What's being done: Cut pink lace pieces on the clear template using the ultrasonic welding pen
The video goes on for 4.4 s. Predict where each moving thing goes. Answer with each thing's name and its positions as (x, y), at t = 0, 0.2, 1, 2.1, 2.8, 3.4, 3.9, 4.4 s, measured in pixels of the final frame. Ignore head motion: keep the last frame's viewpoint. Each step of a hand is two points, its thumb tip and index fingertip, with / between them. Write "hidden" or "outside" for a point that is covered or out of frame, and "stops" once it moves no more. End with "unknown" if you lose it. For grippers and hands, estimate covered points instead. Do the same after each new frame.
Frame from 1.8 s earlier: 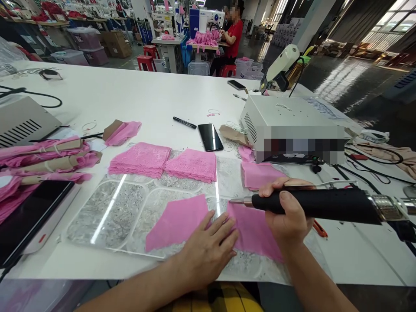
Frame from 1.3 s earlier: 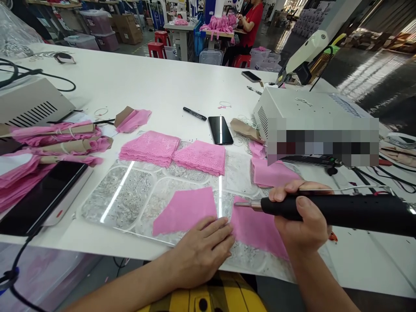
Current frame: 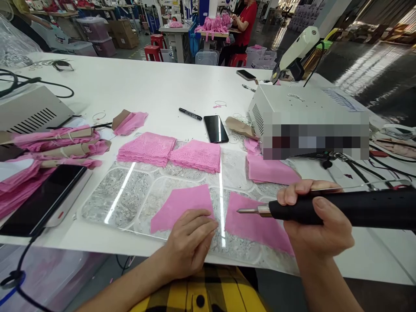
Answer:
black ultrasonic welding pen: (344, 210) (360, 214) (356, 211) outside outside outside outside outside
left hand: (210, 231)/(223, 227) (218, 226)/(231, 221) (231, 226)/(237, 213) (230, 222)/(237, 213) (226, 221)/(236, 212) stops
right hand: (313, 199)/(316, 195) (324, 202)/(327, 198) (307, 194)/(315, 193) (357, 208)/(361, 207) (382, 220)/(382, 220) (372, 223)/(374, 224) (413, 249)/(412, 249) (408, 250)/(408, 250)

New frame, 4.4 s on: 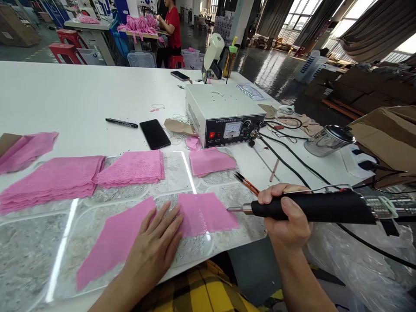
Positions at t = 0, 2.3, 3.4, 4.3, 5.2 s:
black ultrasonic welding pen: (315, 207) (143, 302) stops
pink layered lace piece: (205, 214) (134, 236) (128, 241) (65, 177) hidden
left hand: (176, 232)/(186, 215) (88, 272)/(95, 269) (79, 299)/(90, 280) (1, 176)/(23, 177) (111, 182)/(114, 175)
right hand: (284, 199)/(286, 199) (206, 255)/(204, 250) (158, 238)/(155, 243) (83, 160)/(93, 164) (141, 182)/(140, 179)

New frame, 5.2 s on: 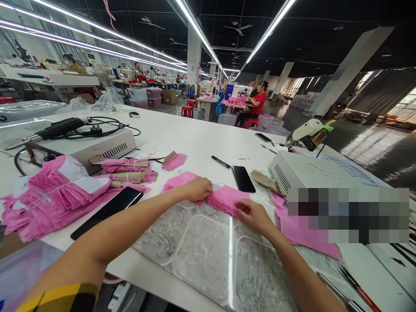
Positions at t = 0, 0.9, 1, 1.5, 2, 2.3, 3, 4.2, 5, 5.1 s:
thin pink lace piece: (226, 198) (206, 231) (202, 237) (205, 235) stops
thin pink lace piece: hidden hidden hidden hidden (225, 199) (223, 199) (223, 204) (336, 299) stops
left hand: (216, 198)/(217, 194) (179, 226)/(178, 232) (179, 224)/(179, 229) (210, 199)/(208, 202) (213, 201)/(210, 198) (213, 200)/(212, 195) (214, 198)/(211, 196) (277, 241)/(276, 240) (285, 231)/(285, 223) (281, 232)/(285, 227)
right hand: (237, 210)/(234, 207) (231, 242)/(222, 243) (229, 232)/(220, 230) (226, 206)/(221, 204) (228, 206)/(221, 204) (226, 204)/(221, 203) (226, 191)/(225, 195) (316, 262)/(316, 269) (316, 252)/(311, 252) (315, 252)/(309, 252)

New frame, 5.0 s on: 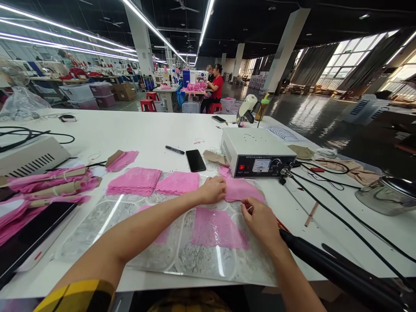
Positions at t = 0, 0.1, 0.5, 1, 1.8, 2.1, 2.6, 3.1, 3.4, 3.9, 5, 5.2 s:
sheer pink mesh piece: (243, 190) (243, 190) (242, 190) (219, 214) (216, 219) (217, 225) (217, 220) (214, 220) (214, 218) (214, 219) (201, 219) (182, 211)
left hand: (226, 197)/(227, 190) (223, 198)/(226, 193) (224, 195)/(223, 198) (205, 224)/(206, 231) (199, 231)/(202, 238) (196, 235)/(199, 242) (235, 244)/(234, 241) (242, 247)/(239, 247) (242, 247)/(237, 245) (234, 239)/(236, 248) (191, 203)/(184, 208) (171, 197)/(165, 202)
right hand: (244, 205)/(242, 206) (243, 205)/(241, 206) (242, 205)/(240, 206) (231, 227)/(226, 224) (239, 215)/(239, 220) (244, 230)/(241, 232) (241, 230)/(242, 229) (239, 234)/(242, 225) (240, 234)/(240, 218) (239, 238)/(240, 218) (207, 236)/(214, 229) (191, 229)/(194, 230)

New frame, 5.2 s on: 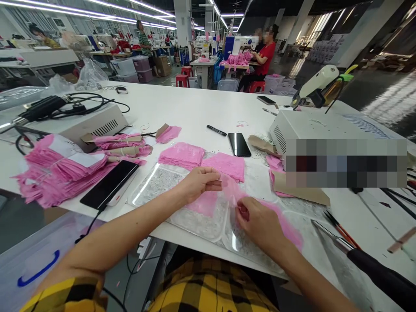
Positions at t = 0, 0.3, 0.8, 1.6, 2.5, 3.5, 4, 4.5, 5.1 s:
sheer pink mesh piece: (229, 190) (206, 196) (199, 196) (195, 196) (193, 188) stops
sheer pink mesh piece: (285, 225) (285, 225) (285, 225) (285, 225) (265, 219) (271, 220) (271, 219) stops
left hand: (225, 175)/(217, 178) (193, 184)/(187, 187) (176, 192)/(173, 198) (168, 193)/(169, 198) (212, 215)/(224, 213) (244, 219)/(243, 222) (244, 217)/(243, 222) (241, 211)/(238, 218) (243, 217)/(248, 216)
right hand: (237, 209)/(239, 211) (228, 200)/(228, 200) (224, 192)/(224, 194) (217, 207)/(215, 212) (295, 224)/(290, 223) (305, 241)/(307, 251) (303, 242)/(307, 252) (304, 243)/(306, 258) (303, 252)/(294, 251)

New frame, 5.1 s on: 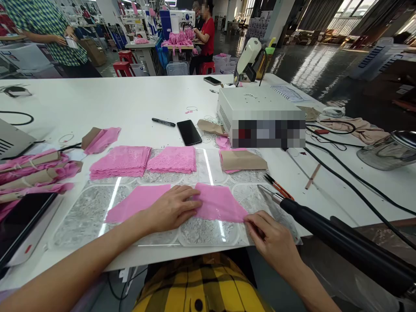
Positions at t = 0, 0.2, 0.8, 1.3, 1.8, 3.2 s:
black ultrasonic welding pen: (338, 238) (338, 238) (338, 238) (347, 227) (348, 223) (337, 226)
left hand: (196, 212)/(202, 207) (200, 219)/(201, 215) (210, 215)/(225, 204) (215, 214)/(229, 207) (214, 212)/(228, 203) unknown
right hand: (248, 222)/(243, 223) (254, 216)/(249, 216) unknown

